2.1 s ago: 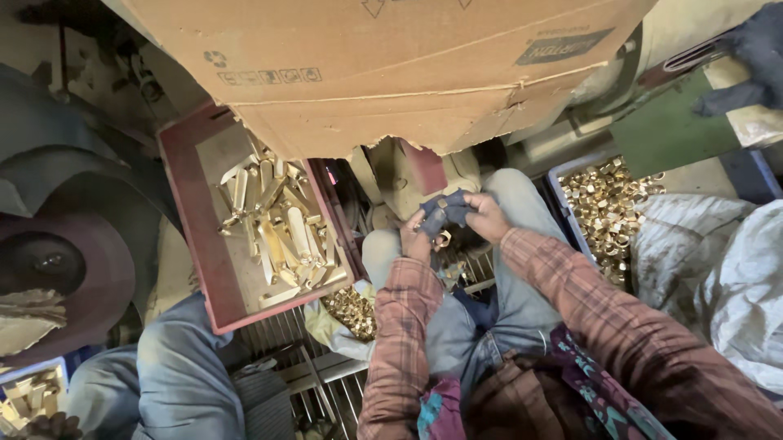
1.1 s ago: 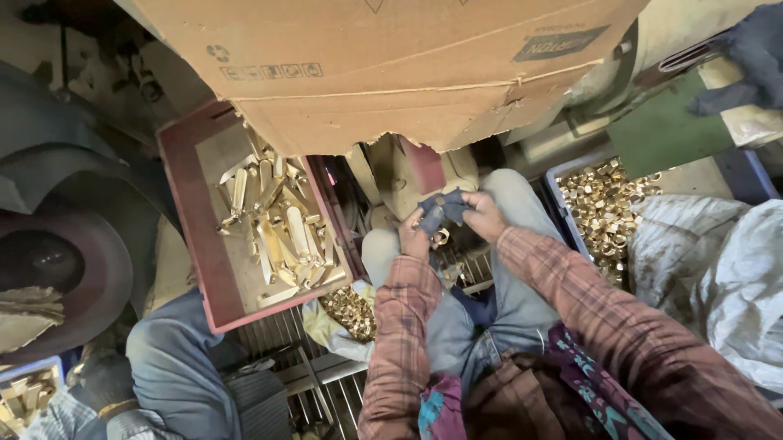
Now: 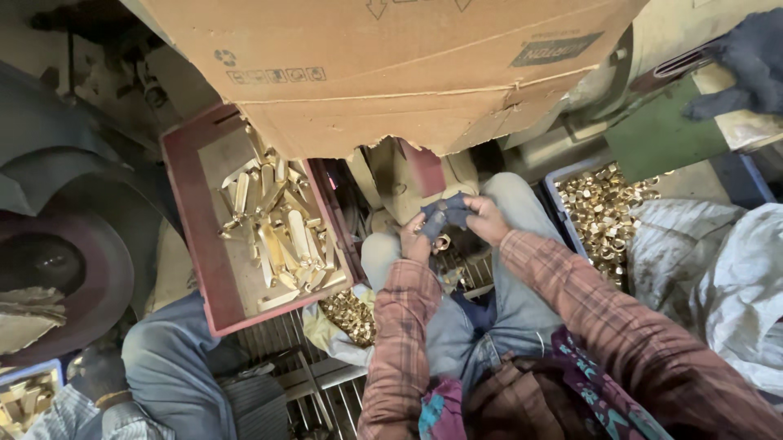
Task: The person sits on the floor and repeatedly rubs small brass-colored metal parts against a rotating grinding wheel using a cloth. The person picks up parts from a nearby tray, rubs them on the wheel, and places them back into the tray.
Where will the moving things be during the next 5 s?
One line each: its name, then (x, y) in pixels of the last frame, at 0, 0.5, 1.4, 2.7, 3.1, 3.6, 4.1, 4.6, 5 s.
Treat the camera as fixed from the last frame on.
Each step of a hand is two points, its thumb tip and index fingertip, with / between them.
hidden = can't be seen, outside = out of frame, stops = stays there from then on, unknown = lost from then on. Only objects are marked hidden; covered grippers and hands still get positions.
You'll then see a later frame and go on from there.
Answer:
small brass hex nut: hidden hidden hidden (501, 246) (489, 246) (467, 239) (441, 207) stops
handful of brass nuts: (442, 242) (440, 237) (452, 246) (473, 270) (472, 281) (457, 277) (437, 245) (435, 233) (434, 241)
left hand: (438, 217)/(436, 210) (426, 222)/(424, 210) (476, 244)/(478, 235) (462, 248)/(467, 238) (477, 253)/(485, 246) (461, 249)/(464, 241) (438, 221)/(437, 211) stops
right hand: (458, 219)/(445, 209) (458, 215)/(449, 202) (642, 208)/(643, 195) (509, 265)/(502, 231) (495, 262)/(488, 223) (478, 258)/(473, 241) (470, 223)/(451, 211) (459, 215)/(447, 205) (457, 217)/(444, 207)

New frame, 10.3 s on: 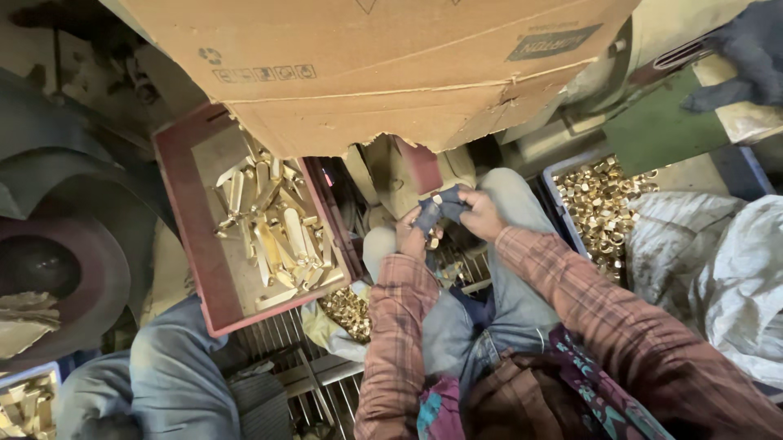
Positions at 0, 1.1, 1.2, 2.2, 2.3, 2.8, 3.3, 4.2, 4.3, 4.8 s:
small brass hex nut: hidden hidden hidden hidden hidden (449, 217) (440, 217) (441, 195) (440, 197) (438, 201)
handful of brass nuts: (434, 237) (442, 247) (444, 245) (414, 228) (415, 227) (431, 249) (430, 249) (437, 231) stops
left hand: (432, 211)/(435, 209) (449, 222)/(451, 221) (448, 221)/(451, 218) (435, 221)/(434, 215) (436, 222)/(435, 216) (438, 226)/(442, 220) (444, 226)/(442, 219) (437, 207)/(440, 203) stops
right hand: (460, 214)/(444, 203) (614, 206)/(614, 192) (622, 203)/(626, 193) (446, 261)/(445, 239) (446, 263)/(445, 240) (455, 232)/(458, 201) (462, 230)/(451, 207) (463, 213)/(450, 203) (463, 213)/(450, 203) (456, 216)/(444, 203)

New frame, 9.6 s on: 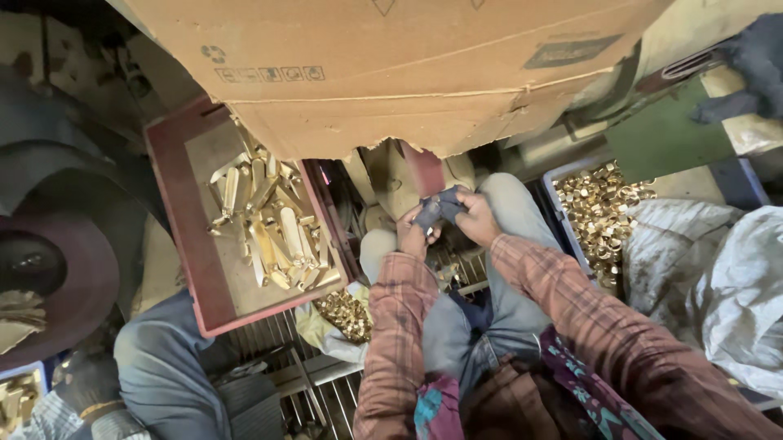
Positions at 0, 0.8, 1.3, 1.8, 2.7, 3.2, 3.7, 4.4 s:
small brass hex nut: (436, 198) (435, 198) (553, 180) hidden hidden hidden hidden hidden
small brass hex nut: hidden hidden hidden hidden (447, 211) (439, 211) (440, 204) (437, 195)
handful of brass nuts: (431, 232) (431, 230) (441, 239) (441, 235) (431, 243) (435, 249) (436, 243) (435, 230)
left hand: (432, 208)/(435, 205) (431, 207)/(435, 201) (451, 217)/(457, 214) (445, 210)/(462, 211) (439, 221)/(445, 220) (446, 221)/(451, 221) (439, 221)/(442, 212) (437, 205)/(439, 201)
right hand: (455, 214)/(441, 204) (457, 214)/(441, 202) (561, 204)/(561, 191) (561, 225)/(563, 213) (464, 221)/(462, 205) (468, 231)/(457, 210) (462, 217)/(450, 201) (461, 215)/(444, 199)

